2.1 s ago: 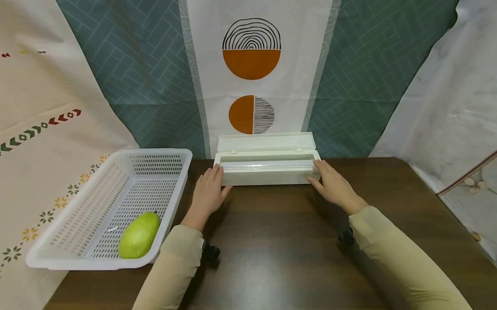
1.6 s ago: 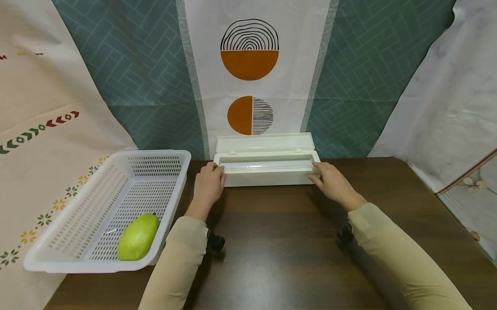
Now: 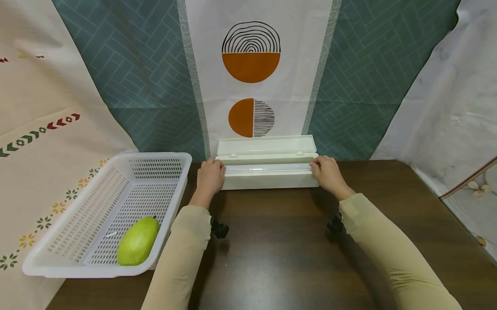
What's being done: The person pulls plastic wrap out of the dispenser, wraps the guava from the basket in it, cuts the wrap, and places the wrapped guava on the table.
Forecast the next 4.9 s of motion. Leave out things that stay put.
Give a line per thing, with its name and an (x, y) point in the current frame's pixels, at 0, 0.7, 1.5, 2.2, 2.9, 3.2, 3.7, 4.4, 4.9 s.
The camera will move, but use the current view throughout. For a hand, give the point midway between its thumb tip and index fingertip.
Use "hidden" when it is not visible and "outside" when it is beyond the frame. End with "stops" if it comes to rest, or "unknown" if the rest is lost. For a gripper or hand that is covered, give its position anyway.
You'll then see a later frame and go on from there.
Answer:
right hand: (310, 164) (312, 161) (313, 162) (315, 161) (316, 160) (317, 159) stops

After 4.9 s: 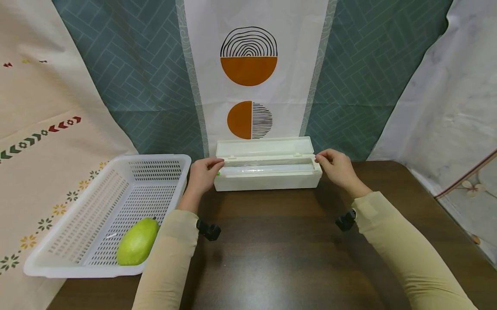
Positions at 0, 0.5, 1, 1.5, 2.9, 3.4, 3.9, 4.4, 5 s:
left hand: (221, 162) (219, 160) (226, 172) (229, 181) (224, 182) (219, 175) (225, 173) (225, 170) (222, 164)

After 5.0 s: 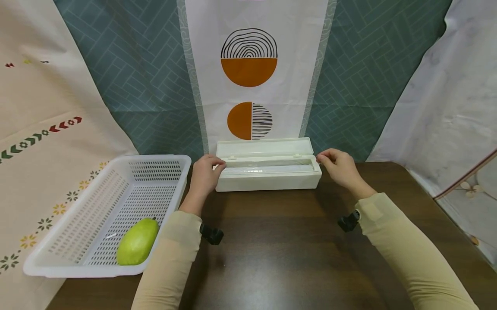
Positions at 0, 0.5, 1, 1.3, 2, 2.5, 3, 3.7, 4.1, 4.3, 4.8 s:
left hand: (222, 164) (221, 163) (219, 161) (219, 161) (218, 161) (218, 159) (218, 158) stops

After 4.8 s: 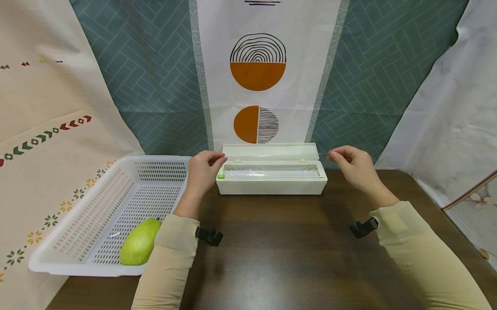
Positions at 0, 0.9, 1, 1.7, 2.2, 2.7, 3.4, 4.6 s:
right hand: (328, 154) (330, 153) (330, 154) (332, 152) (332, 151) (334, 149) stops

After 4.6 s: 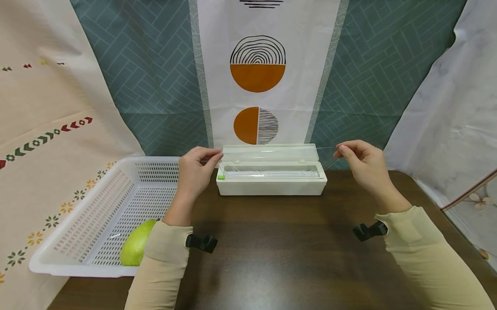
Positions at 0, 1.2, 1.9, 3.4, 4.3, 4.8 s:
right hand: (337, 148) (338, 147) (341, 147) (345, 143) stops

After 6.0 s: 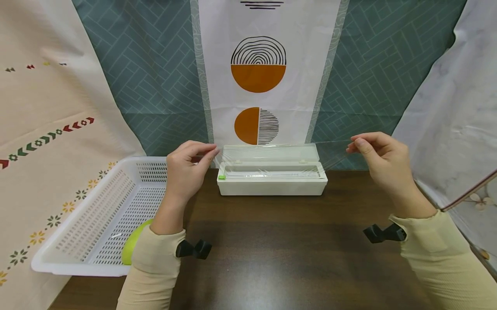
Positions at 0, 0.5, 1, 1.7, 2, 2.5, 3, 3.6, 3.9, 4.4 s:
clear plastic wrap: (279, 157) (278, 156) (279, 157) (279, 156) (280, 156) (283, 157) (283, 164) (284, 177) (284, 181) (283, 191)
left hand: (214, 149) (213, 149) (213, 149) (214, 149) (215, 148) (218, 147) (218, 164) (217, 184) (216, 191) (216, 203)
right hand: (353, 141) (354, 141) (354, 141) (356, 141) (358, 140) (363, 142) (364, 154) (367, 175) (369, 181) (366, 192)

